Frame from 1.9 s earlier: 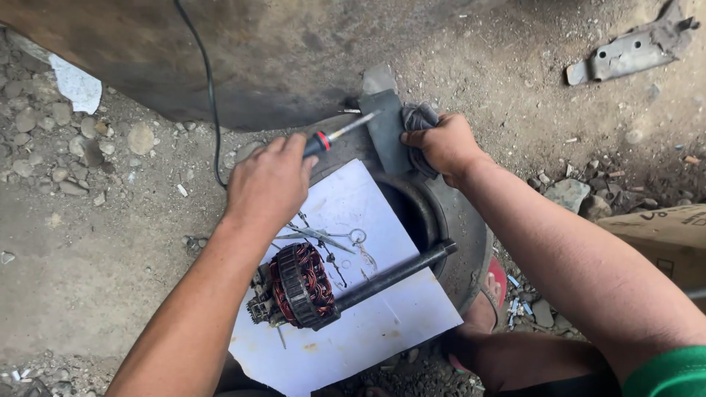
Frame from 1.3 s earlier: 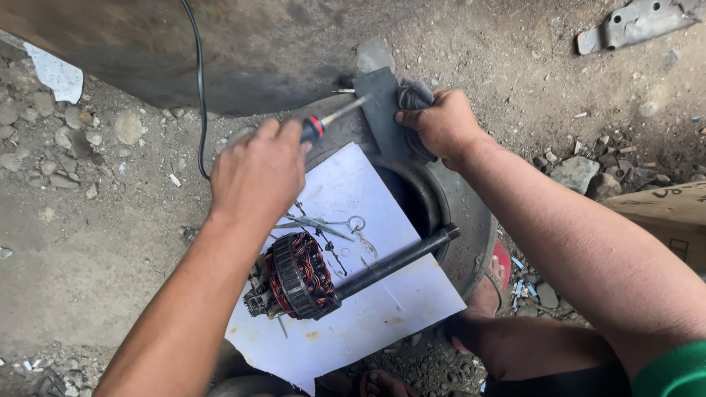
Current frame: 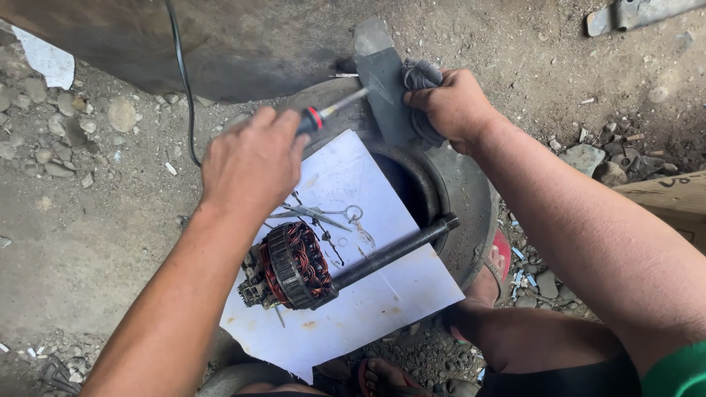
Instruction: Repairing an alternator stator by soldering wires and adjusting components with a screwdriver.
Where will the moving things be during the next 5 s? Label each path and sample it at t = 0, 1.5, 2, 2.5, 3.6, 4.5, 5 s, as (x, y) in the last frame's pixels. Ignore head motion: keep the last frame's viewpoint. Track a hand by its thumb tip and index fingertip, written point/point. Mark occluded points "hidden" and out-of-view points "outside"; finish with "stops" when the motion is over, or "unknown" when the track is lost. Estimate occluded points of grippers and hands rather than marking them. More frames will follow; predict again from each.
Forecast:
red and black soldering iron: (310, 120) (307, 116) (321, 127) (315, 135) (321, 142) (322, 137) (301, 132)
left hand: (307, 146)/(293, 132) (302, 131)/(288, 120) (308, 142)/(299, 121) (303, 149)/(301, 127) (305, 153)/(304, 129) (305, 153)/(304, 125) (288, 139)/(284, 133)

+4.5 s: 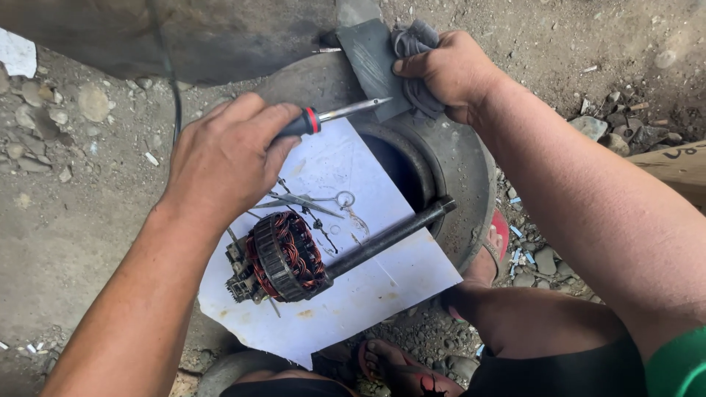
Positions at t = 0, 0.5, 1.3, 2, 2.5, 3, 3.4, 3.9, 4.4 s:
red and black soldering iron: (307, 121) (283, 116) (288, 107) (282, 102) (297, 122) (300, 117) (295, 123) (300, 120) (293, 113)
left hand: (289, 139)/(287, 108) (269, 124)/(265, 118) (287, 130)/(277, 118) (280, 126)/(271, 117) (283, 131)/(277, 117) (287, 134)/(278, 116) (284, 134)/(269, 125) (288, 138)/(282, 113) (277, 108)/(282, 109)

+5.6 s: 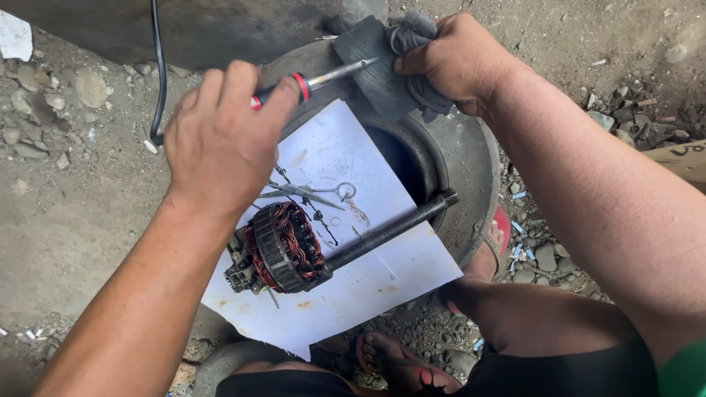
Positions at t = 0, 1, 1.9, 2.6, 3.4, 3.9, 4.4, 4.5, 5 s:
red and black soldering iron: (295, 89) (277, 90) (285, 115) (202, 127) (68, 263) outside outside outside outside
grey cloth rag: (419, 61) (421, 61) (417, 62) (405, 40) (477, 65) (466, 150) outside outside outside
dark grey sandpaper piece: (375, 68) (376, 68) (370, 66) (370, 57) (362, 77) stops
left hand: (274, 88)/(277, 87) (280, 123)/(269, 90) (278, 143)/(278, 117) (186, 148)/(207, 126) (59, 281)/outside outside outside outside outside
right hand: (397, 69)/(402, 61) (397, 72)/(395, 60) (393, 69)/(395, 59) (400, 70)/(413, 69) (445, 69)/(458, 59) (429, 164)/(449, 152) outside outside outside

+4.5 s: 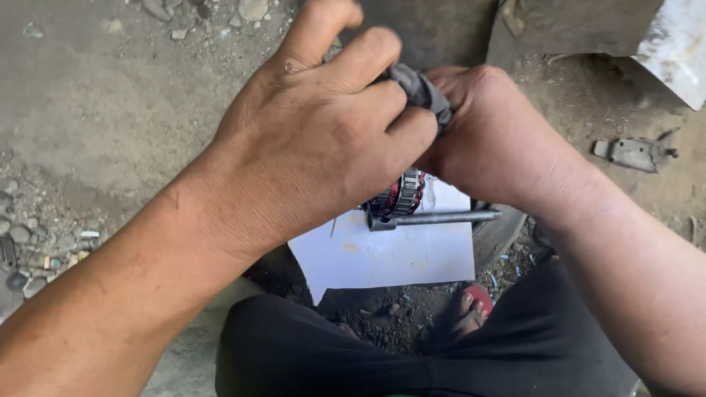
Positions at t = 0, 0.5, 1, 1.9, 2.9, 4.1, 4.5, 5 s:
red and black soldering iron: (375, 75) (358, 137) (293, 154) (266, 146) (308, 133) (363, 162) stops
grey cloth rag: (419, 95) (393, 128) (380, 101) (371, 141) (481, 259) (508, 117) (495, 120) (488, 124)
thin metal pick rod: hidden hidden hidden hidden (473, 324) (446, 136) (437, 136) (431, 141)
left hand: (392, 69)/(391, 124) (385, 154)/(368, 132) (315, 161)/(295, 133) (279, 154)/(269, 139) (323, 137)/(308, 117) (376, 165)/(356, 159) stops
right hand: (420, 136)/(426, 141) (363, 172)/(378, 161) (380, 126)/(387, 125) (332, 126)/(342, 125) (470, 277)/(460, 286) (467, 121)/(481, 118) (457, 121)/(458, 135) (451, 125)/(452, 139)

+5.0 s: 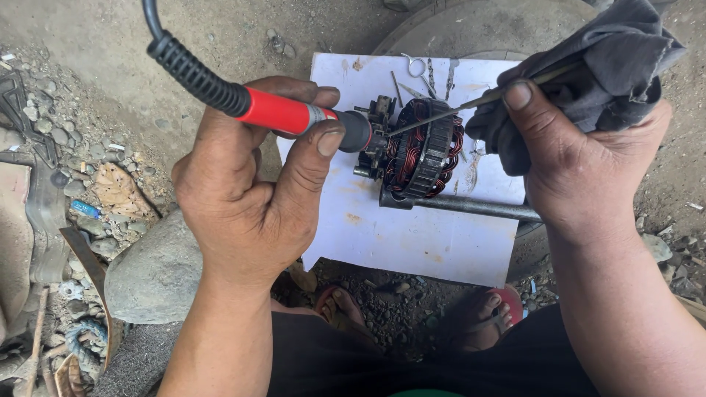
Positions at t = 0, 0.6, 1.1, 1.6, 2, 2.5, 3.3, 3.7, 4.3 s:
grey cloth rag: (579, 83) (575, 86) (567, 86) (556, 89) (538, 94) (535, 91) (509, 104) (518, 109) (633, 72)
thin metal pick rod: (488, 99) (485, 103) (479, 104) (477, 106) (481, 99) (480, 96) (465, 109) (468, 111) (565, 83)
left hand: (328, 129)/(299, 111) (322, 124)/(293, 107) (325, 126)/(297, 104) (329, 127)/(297, 108) (335, 128)/(310, 105) (339, 128)/(311, 102) (342, 124)/(311, 97) (341, 122)/(313, 97) (342, 129)/(310, 104)
right hand: (508, 76)/(505, 102) (506, 81)/(513, 102) (495, 84)/(516, 97) (479, 102)/(500, 88) (485, 115)/(516, 54) (465, 109)/(496, 75) (453, 118)/(471, 102) (455, 123)/(479, 102) (627, 40)/(610, 66)

